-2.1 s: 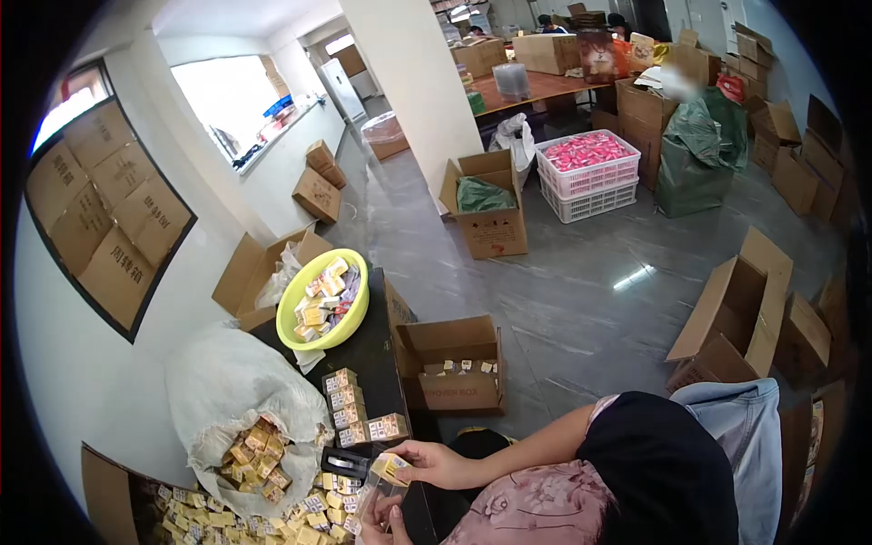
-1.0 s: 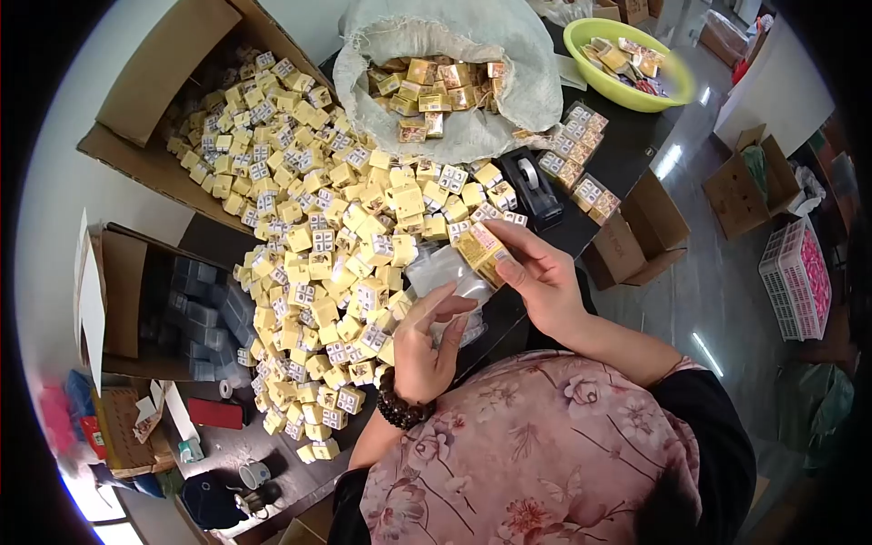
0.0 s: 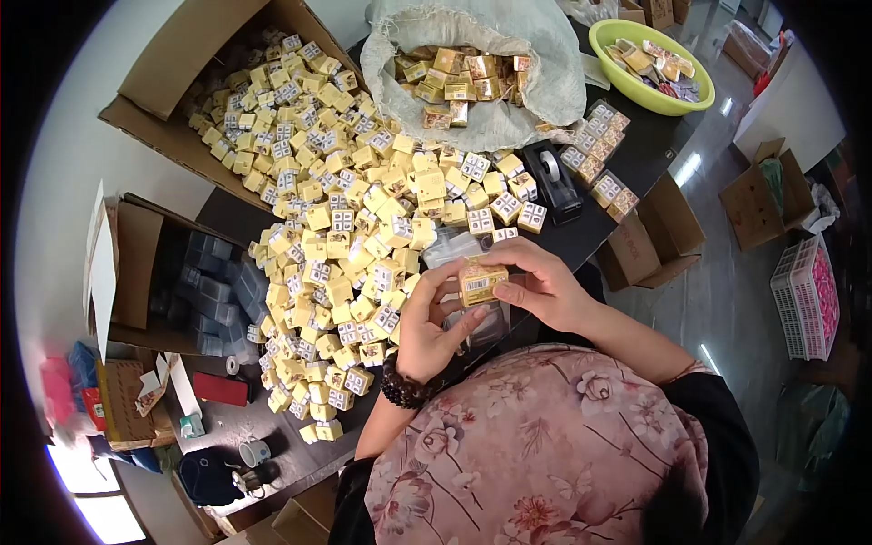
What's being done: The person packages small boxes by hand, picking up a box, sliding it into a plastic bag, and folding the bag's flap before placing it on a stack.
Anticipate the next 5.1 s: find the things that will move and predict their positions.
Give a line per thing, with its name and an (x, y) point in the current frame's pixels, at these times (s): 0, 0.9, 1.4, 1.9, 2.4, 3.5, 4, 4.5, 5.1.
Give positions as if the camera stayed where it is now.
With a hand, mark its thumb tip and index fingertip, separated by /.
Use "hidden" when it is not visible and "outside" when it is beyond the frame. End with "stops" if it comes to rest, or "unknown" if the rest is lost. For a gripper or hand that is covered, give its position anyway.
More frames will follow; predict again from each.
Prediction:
small gold printed box: (482, 282) (489, 305) (545, 266) (561, 238) (563, 251) (451, 305) (491, 298) (493, 308) (485, 310)
clear plastic packaging sleeve: (484, 300) (488, 322) (538, 284) (555, 255) (562, 260) (462, 284) (498, 281) (500, 290) (496, 295)
yellow toy cube with white keys: (505, 237) (505, 237) (505, 237) (505, 237) (505, 237) (534, 246) (523, 243) (498, 283) (496, 291)
left hand: (482, 312)/(464, 266) (486, 319)/(482, 285) (543, 273)/(543, 250) (563, 242)/(558, 203) (561, 273)/(571, 255) (455, 304)/(450, 278) (507, 316)/(485, 257) (513, 316)/(491, 259) (504, 321)/(495, 260)
right hand: (498, 293)/(484, 258) (506, 298)/(492, 294) (572, 198)/(575, 196) (580, 216)/(579, 219) (576, 255)/(573, 265) (549, 248)/(523, 228) (527, 241)/(531, 231) (530, 274)/(529, 265) (515, 276)/(518, 271)

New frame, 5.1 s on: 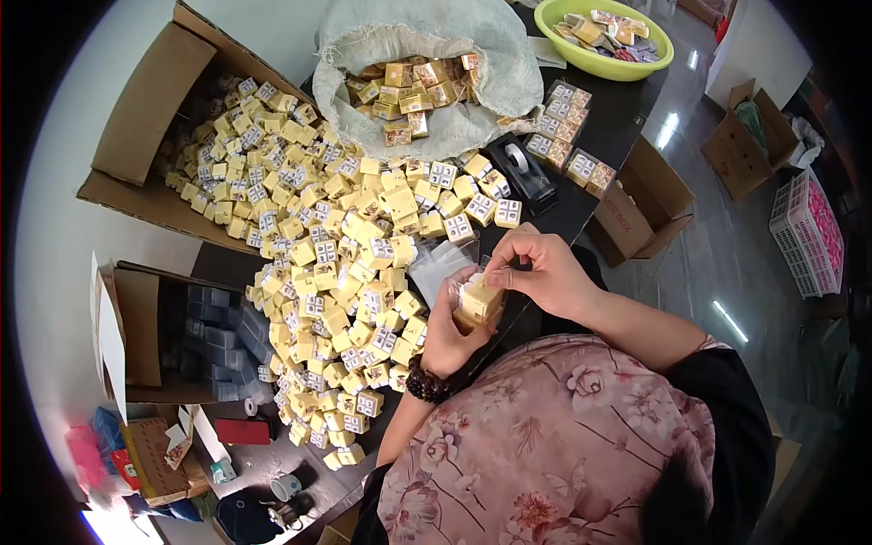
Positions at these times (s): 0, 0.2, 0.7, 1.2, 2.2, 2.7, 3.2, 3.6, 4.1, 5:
small gold printed box: (470, 317) hidden hidden hidden (498, 335) (502, 333) (526, 260) (522, 258) (522, 264) (523, 280)
clear plastic packaging sleeve: (476, 301) (482, 305) (485, 302) (471, 295) (492, 317) (500, 313) (530, 240) (526, 238) (527, 227) (515, 257)
yellow toy cube with white keys: (477, 297) (484, 301) (487, 298) (469, 291) (487, 303) (498, 299) (530, 230) (527, 229) (526, 226) (507, 243)
left hand: (492, 325)/(471, 266) (492, 331)/(478, 273) (496, 329)/(483, 269) (483, 320)/(469, 262) (496, 325)/(489, 281) (501, 320)/(495, 277) (515, 198)/(529, 194) (514, 198)/(531, 196) (527, 233)/(512, 188) (477, 234)/(525, 234)
right hand: (488, 280)/(491, 275) (486, 284)/(484, 279) (490, 287)/(496, 285) (490, 292)/(473, 261) (494, 306)/(493, 288) (509, 295)/(493, 282) (546, 190)/(550, 189) (554, 198)/(552, 202) (547, 224)/(554, 235) (530, 259)/(521, 251)

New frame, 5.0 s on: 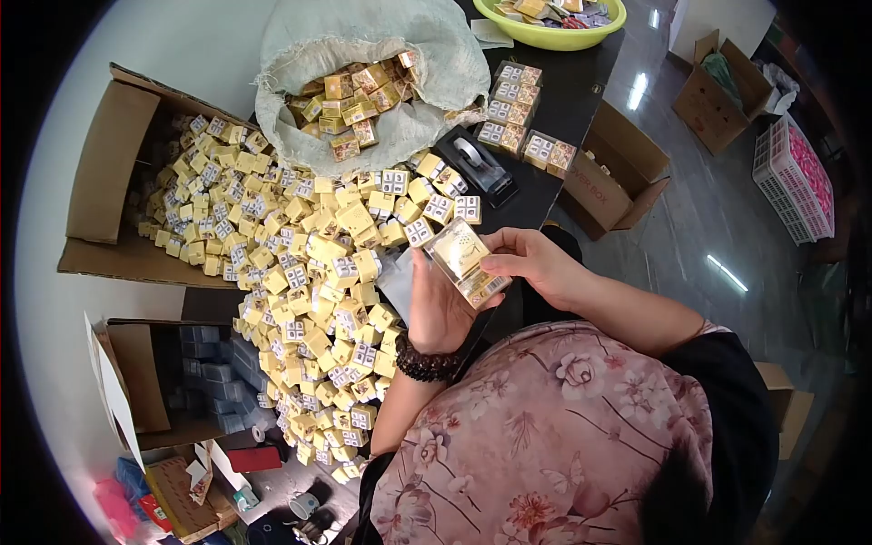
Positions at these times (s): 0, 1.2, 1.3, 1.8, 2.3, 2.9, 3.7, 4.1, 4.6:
small gold printed box: (481, 283) (560, 136) (564, 128) stops
clear plastic packaging sleeve: (467, 263) (549, 126) stops
yellow toy cube with white keys: (458, 249) (542, 125) stops
small gold printed box: (345, 146) (345, 146) (345, 146) (345, 146) (345, 146) (338, 149) (398, 321) (403, 255) (385, 290)
clear plastic packaging sleeve: hidden hidden hidden (427, 336) (442, 349) (445, 337) (337, 312) (389, 304) (379, 312)
left hand: (422, 247)/(475, 237) (425, 307)/(381, 296) (418, 308)/(381, 298) (415, 330)/(366, 307) (436, 362)/(424, 362) (422, 377)/(431, 351) (423, 340)/(318, 305) (421, 354)/(363, 320) (407, 340)/(394, 318)
right hand: (481, 264)/(475, 255) (554, 131)/(559, 118) (546, 151)/(549, 139) (428, 324)/(433, 316) (450, 358)/(434, 354) (345, 152)/(320, 138) (412, 326)/(386, 286) (416, 272)/(389, 235) (410, 299)/(383, 272)

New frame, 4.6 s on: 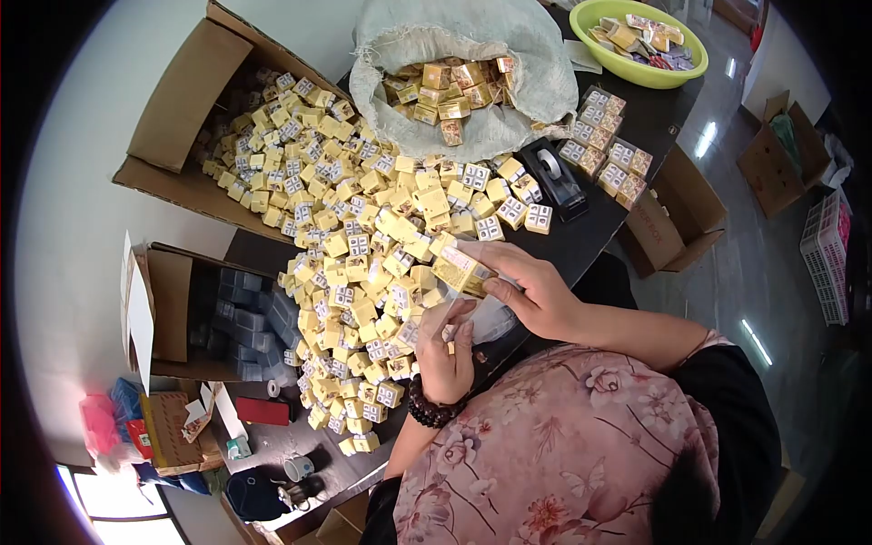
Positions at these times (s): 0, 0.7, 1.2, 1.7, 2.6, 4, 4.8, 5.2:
small gold printed box: (462, 270) (478, 314) (485, 304) (531, 278) (561, 246) (477, 293) (485, 311) (498, 315)
clear plastic packaging sleeve: (451, 289) (483, 331) (487, 319) (527, 301) (561, 255) (479, 276) (488, 290) (501, 304)
yellow toy cube with white keys: (538, 218) (538, 218) (538, 218) (538, 218) (538, 218) (541, 238) (489, 289) (503, 300)
left hand: (467, 322)/(462, 299) (475, 334)/(455, 289) (482, 320)/(448, 288) (527, 289)/(524, 265) (561, 258)/(568, 233) (502, 305)/(464, 259) (512, 317)/(479, 265) (511, 337)/(504, 267)
right hand: (485, 281)/(466, 252) (487, 311)/(471, 293) (486, 292)/(475, 283) (574, 208)/(574, 199) (578, 234)/(577, 243) (560, 232)/(518, 212) (523, 286)/(505, 270) (514, 288)/(515, 278)

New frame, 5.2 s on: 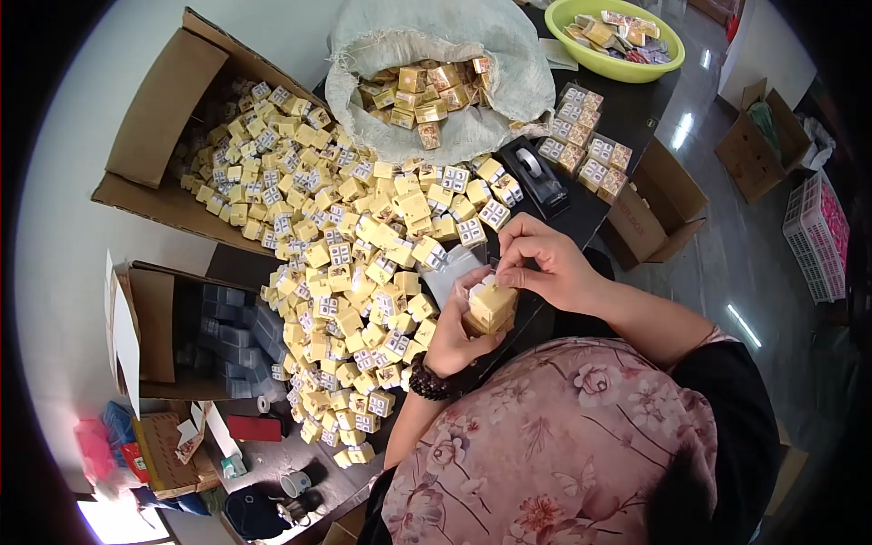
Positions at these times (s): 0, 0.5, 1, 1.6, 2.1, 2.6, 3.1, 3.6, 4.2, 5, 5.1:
small gold printed box: (487, 317) (506, 321) (526, 325) (518, 332) (511, 341) (539, 256) (537, 252) (536, 281) (516, 289) (632, 127) (626, 132)
clear plastic packaging sleeve: (489, 307) (497, 306) (513, 311) (513, 314) (507, 324) (542, 240) (536, 236) (532, 265) (504, 269) (622, 123) (617, 128)
yellow toy cube with white keys: (490, 302) (498, 302) (509, 302) (510, 297) (504, 309) (546, 229) (538, 225) (533, 253) (498, 255) (615, 119) (611, 124)
left hand: (501, 338)/(489, 269) (509, 336)/(498, 268) (479, 286)/(509, 273) (513, 321)/(507, 277) (506, 318)/(507, 285) (538, 204)/(545, 199) (527, 203)/(536, 197) (521, 238)/(530, 219) (465, 236)/(517, 231) (465, 297)/(429, 284) (459, 297)/(425, 284)
right hand: (502, 289)/(502, 279) (500, 286)/(502, 280) (518, 301)/(504, 281) (517, 296)/(520, 282) (514, 309)/(496, 298) (556, 185)/(556, 187) (567, 210)/(565, 215) (542, 248)/(554, 263) (524, 305)/(520, 247) (623, 131)/(630, 114) (619, 133)/(623, 121)

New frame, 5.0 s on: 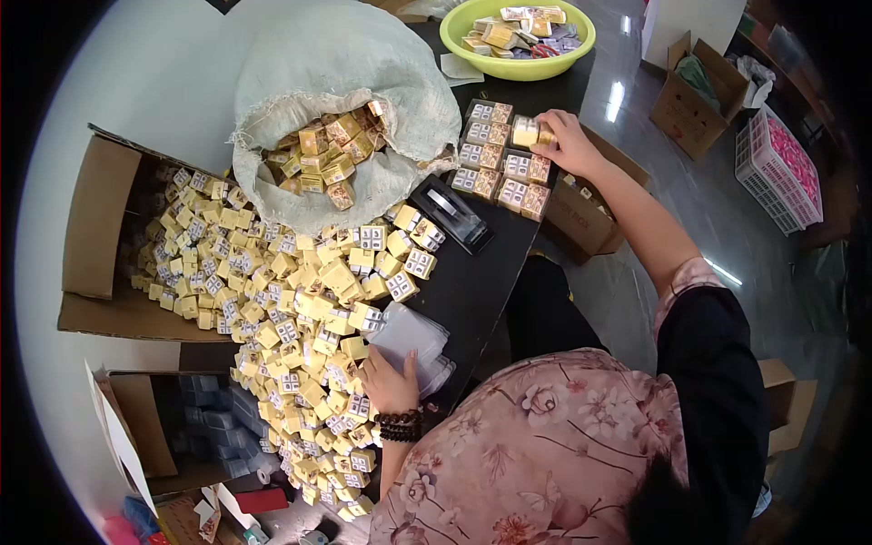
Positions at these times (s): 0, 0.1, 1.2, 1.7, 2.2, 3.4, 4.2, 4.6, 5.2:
clear plastic packaging sleeve: hidden hidden (410, 385) (437, 399) (461, 380) (402, 351) (397, 365) (386, 356) (414, 381)
small gold printed box: (341, 195) (341, 195) (341, 195) (341, 195) (341, 195) (426, 310) (414, 333) (396, 331) (410, 354)
left hand: (408, 352)/(371, 347) (403, 353)/(368, 347) (397, 397)/(357, 387) (418, 402)/(408, 398) (429, 408)/(435, 399) (379, 379)/(384, 367) (376, 397)/(383, 383) (380, 388)/(381, 368) (415, 389)/(379, 349)
right hand: (536, 140)/(541, 119) (533, 143)/(535, 128) (414, 373)/(403, 368) (434, 396)/(413, 397) (349, 244)/(347, 221) (427, 328)/(410, 292) (423, 353)/(406, 317) (415, 341)/(414, 286) (419, 371)/(407, 334)

